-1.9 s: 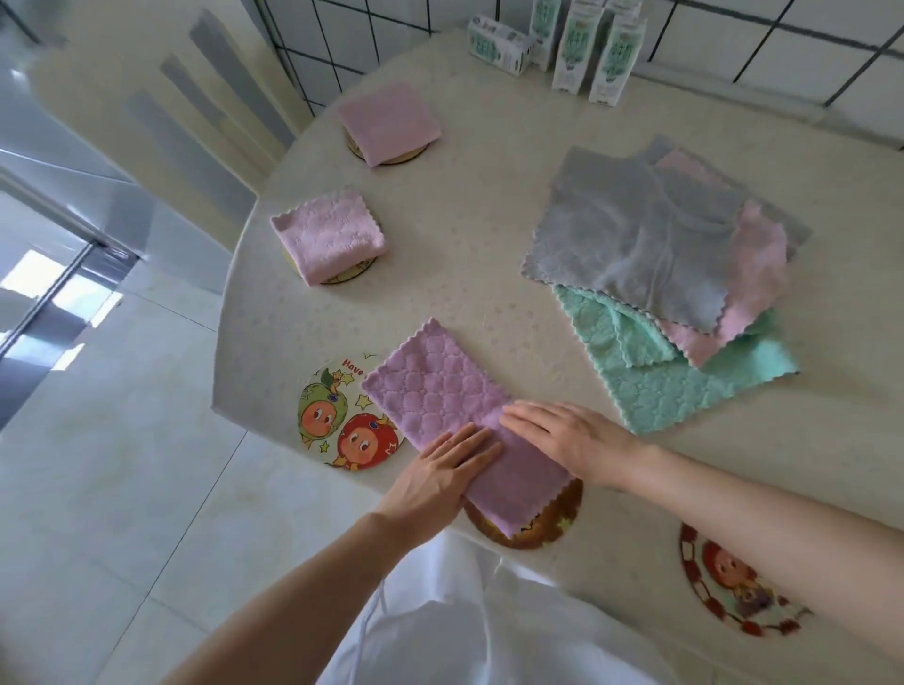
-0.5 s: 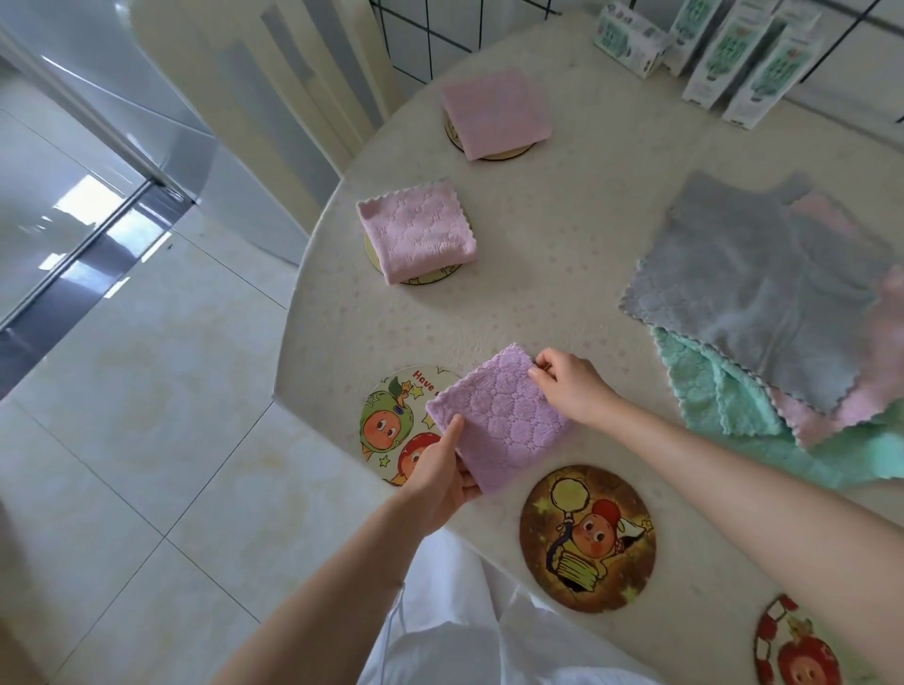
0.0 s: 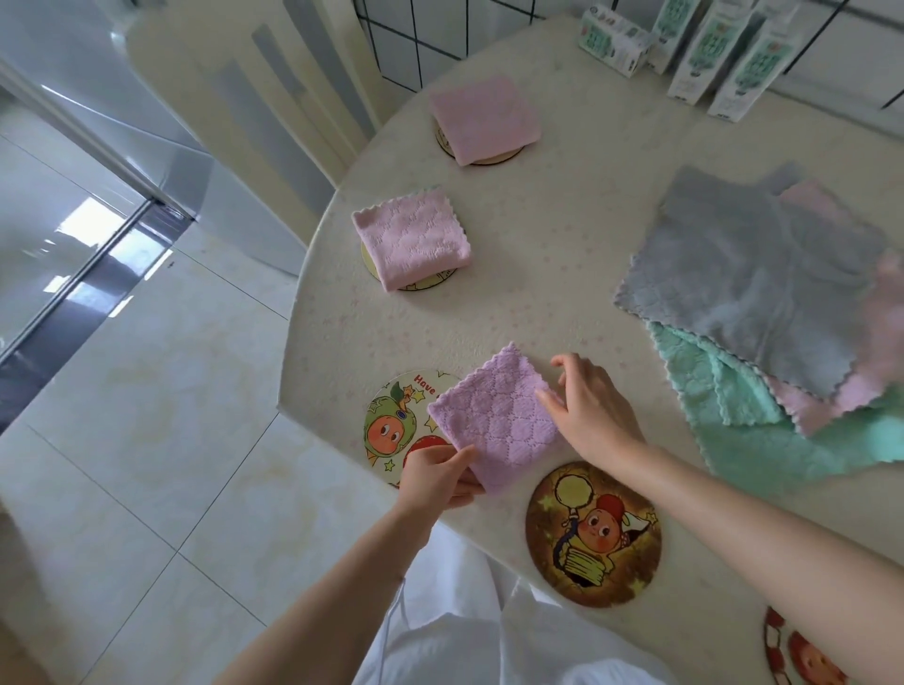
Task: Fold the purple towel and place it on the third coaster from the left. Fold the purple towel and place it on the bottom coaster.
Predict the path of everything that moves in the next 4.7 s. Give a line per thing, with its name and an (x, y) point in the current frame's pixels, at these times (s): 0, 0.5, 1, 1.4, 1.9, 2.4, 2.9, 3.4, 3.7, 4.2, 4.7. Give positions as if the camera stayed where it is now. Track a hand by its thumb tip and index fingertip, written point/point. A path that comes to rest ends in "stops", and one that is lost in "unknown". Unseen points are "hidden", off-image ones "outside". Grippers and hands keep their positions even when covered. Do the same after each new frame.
purple towel: (497, 415) (502, 415) (504, 413) (437, 423) (416, 427) (412, 419) stops
gray and purple two-sided towel: (753, 278) (753, 278) (753, 278) (753, 278) (753, 278) (753, 278) (753, 278) (758, 269) (776, 248) (812, 208) (723, 345)
left hand: (475, 449)/(479, 460) (450, 420)/(438, 419) (465, 402)/(456, 404) (386, 401)/(382, 394) (365, 407)/(359, 401) (414, 348)/(419, 341) (652, 360)/(656, 353) (722, 349)/(752, 320) (743, 331)/(760, 299) (723, 172)/(746, 146) (598, 348)/(638, 334)
right hand: (540, 389)/(556, 366) (563, 418)/(576, 406) (548, 421)/(556, 425) (489, 437)/(487, 427) (470, 443)/(481, 438) (579, 426)/(575, 423) (781, 394)/(780, 382) (820, 408)/(805, 380) (894, 317)/(878, 319) outside (848, 454)/(842, 424)

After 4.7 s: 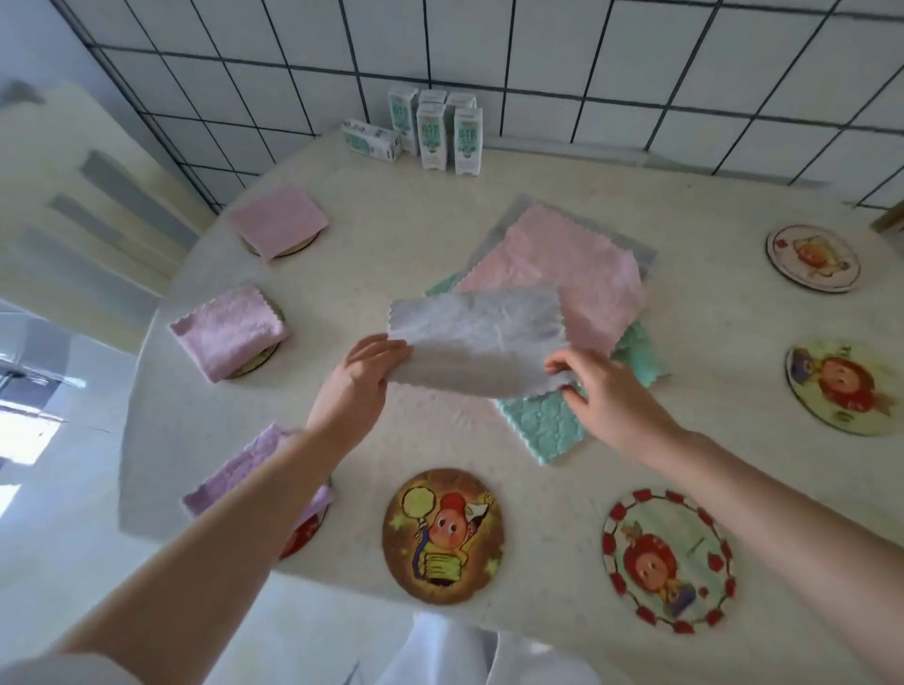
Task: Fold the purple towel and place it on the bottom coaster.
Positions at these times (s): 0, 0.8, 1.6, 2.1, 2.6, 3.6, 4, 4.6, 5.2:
gray and purple two-sided towel: (477, 339) (454, 508) (462, 465) (465, 463) (467, 459) (463, 460) (464, 460) (465, 491) (453, 557)
left hand: (376, 372)/(403, 351) (335, 573)/(364, 553) (359, 427)/(371, 420) (371, 413)/(372, 414) (384, 459)/(395, 435) (371, 562)/(375, 497) (394, 541)/(376, 495) (498, 561)/(509, 535) (429, 620)/(455, 589)
right hand: (565, 390)/(550, 369) (559, 632)/(543, 615) (566, 439)/(564, 436) (566, 427)/(568, 433) (555, 456)/(552, 435) (562, 558)/(538, 526) (581, 552)/(543, 519) (540, 569)/(531, 567) (544, 554)/(466, 538)

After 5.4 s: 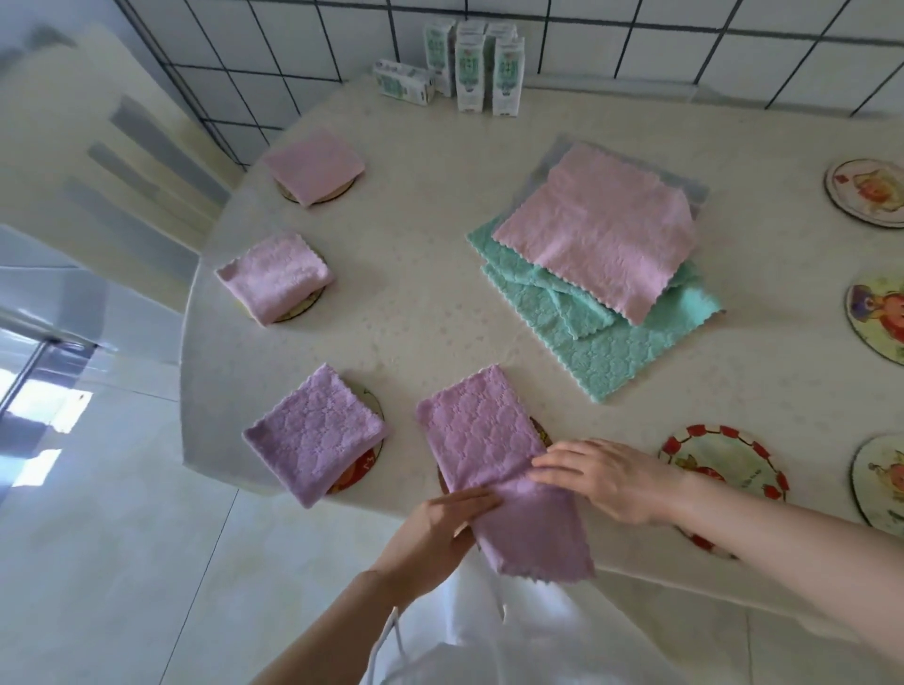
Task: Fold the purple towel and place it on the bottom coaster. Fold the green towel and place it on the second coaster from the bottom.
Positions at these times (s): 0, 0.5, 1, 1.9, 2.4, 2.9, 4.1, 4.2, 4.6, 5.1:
gray and purple two-sided towel: (506, 473) (481, 427) (476, 427) (481, 427) (489, 427) (501, 472) (516, 467) stops
pink and green two-sided towel: (599, 229) (599, 229) (599, 229) (599, 229) (599, 229) (599, 229) (601, 222) (598, 222) (596, 217) (607, 200)
left hand: (481, 520)/(504, 495) (454, 442)/(461, 453) (443, 438)/(452, 453) (419, 409)/(418, 401) (430, 427)/(433, 418) (440, 466)/(434, 458) (567, 315)/(581, 290) (569, 299)/(589, 273) (585, 281)/(594, 253) (536, 190)/(550, 185)
right hand: (595, 482)/(529, 469) (523, 430)/(554, 442) (515, 410)/(544, 422) (527, 433)/(546, 450) (547, 429)/(548, 436) (562, 467)/(570, 480) (636, 312)/(639, 302) (626, 312)/(630, 294) (644, 284)/(640, 278) (733, 167)/(715, 164)

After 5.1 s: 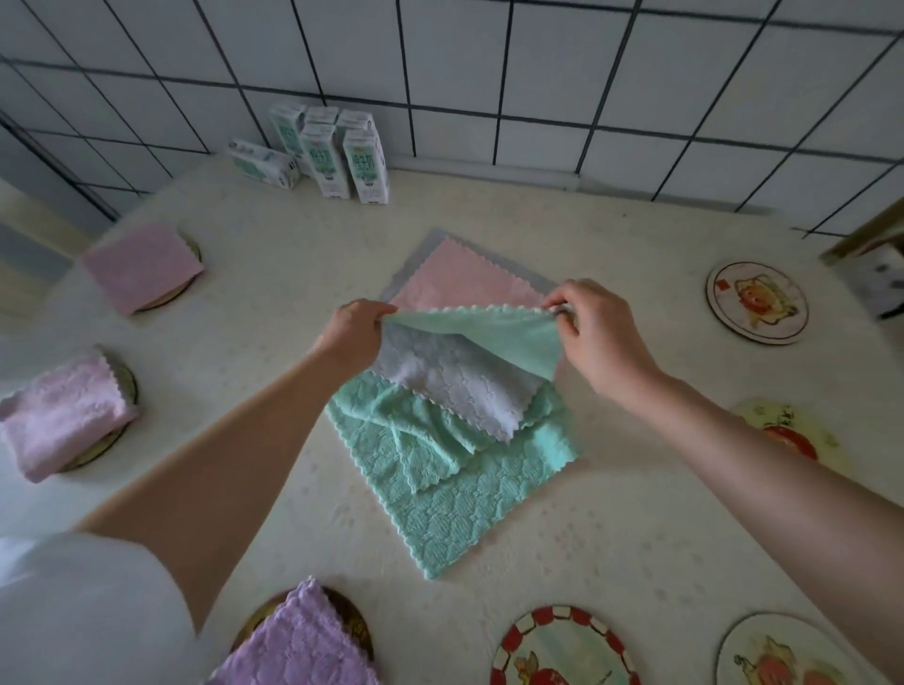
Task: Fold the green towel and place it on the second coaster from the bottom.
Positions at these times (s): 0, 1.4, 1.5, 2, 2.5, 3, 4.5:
pink and green two-sided towel: (470, 311) outside outside outside (577, 658) (573, 637) (579, 657)
left hand: (368, 317)/(392, 306) outside outside outside (435, 604)/(438, 601) (433, 572)/(429, 578) outside
right hand: (567, 313)/(548, 307) outside outside outside (679, 590)/(670, 570) (670, 559)/(673, 559) outside

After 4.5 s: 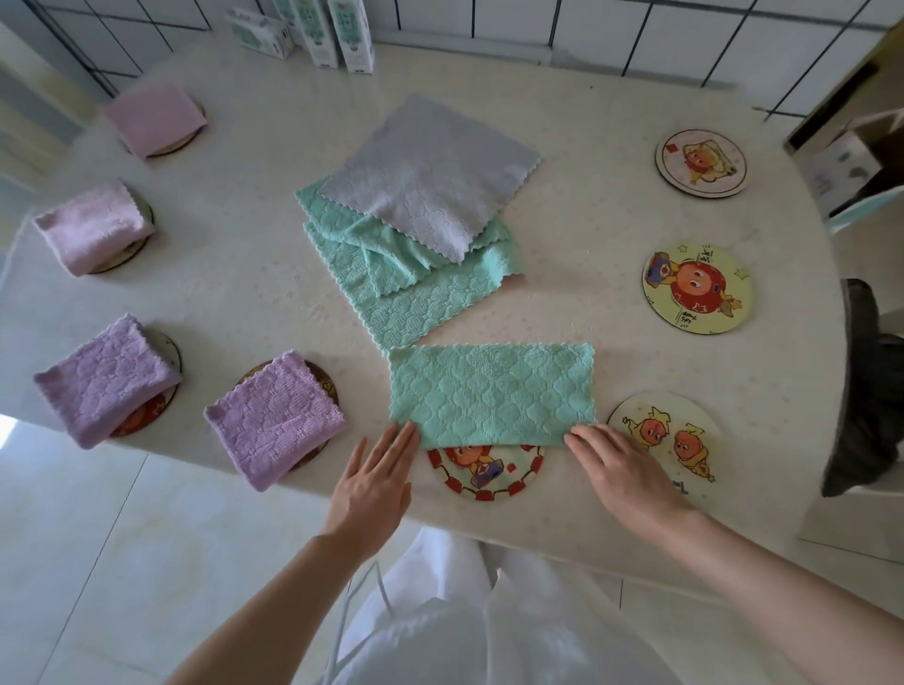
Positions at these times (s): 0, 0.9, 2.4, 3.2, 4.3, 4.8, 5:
pink and green two-sided towel: (492, 395) (494, 392) (451, 413) (444, 411) (448, 413) (481, 423) (491, 443)
left hand: (405, 490)/(412, 434) (375, 401)/(389, 396) (424, 435)/(435, 442) (406, 415)/(427, 432) (396, 392)/(385, 395) (428, 403)/(417, 397) (438, 425)/(429, 419)
right hand: (619, 481)/(581, 438) (590, 446)/(572, 440) (498, 418)/(500, 418) (460, 358)/(470, 366) (486, 406)/(505, 406) (533, 413)/(540, 414) (545, 436)/(550, 434)

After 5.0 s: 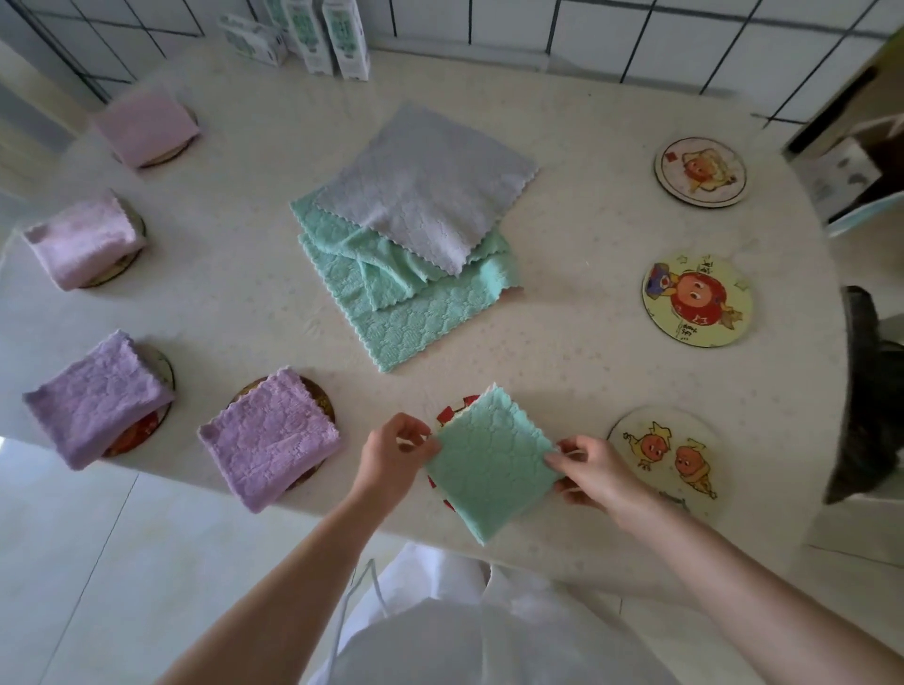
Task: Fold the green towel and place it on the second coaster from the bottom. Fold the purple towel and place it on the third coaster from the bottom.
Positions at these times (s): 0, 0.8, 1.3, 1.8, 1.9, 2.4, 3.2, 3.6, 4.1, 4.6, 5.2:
gray and purple two-sided towel: (428, 182) (428, 182) (424, 176) (422, 169) (420, 160) (438, 126) (665, 231) (682, 359) (677, 389) (651, 366) (639, 359)
left hand: (436, 443)/(428, 437) (393, 331)/(392, 337) (407, 251)/(417, 232) (410, 254)/(418, 233) (409, 241)/(415, 224) (346, 108)/(358, 106) (577, 251)/(586, 244) (618, 445)/(613, 429) (598, 482)/(608, 472) (559, 361)/(556, 354) (545, 333)/(542, 334)
right hand: (545, 454)/(551, 451) (536, 349)/(544, 353) (449, 263)/(450, 256) (449, 246)/(444, 238) (437, 217)/(439, 217) (502, 90)/(502, 96) (832, 227)/(826, 220) (835, 426)/(824, 412) (822, 459)/(815, 450) (749, 321)/(747, 318) (728, 298)/(727, 303)

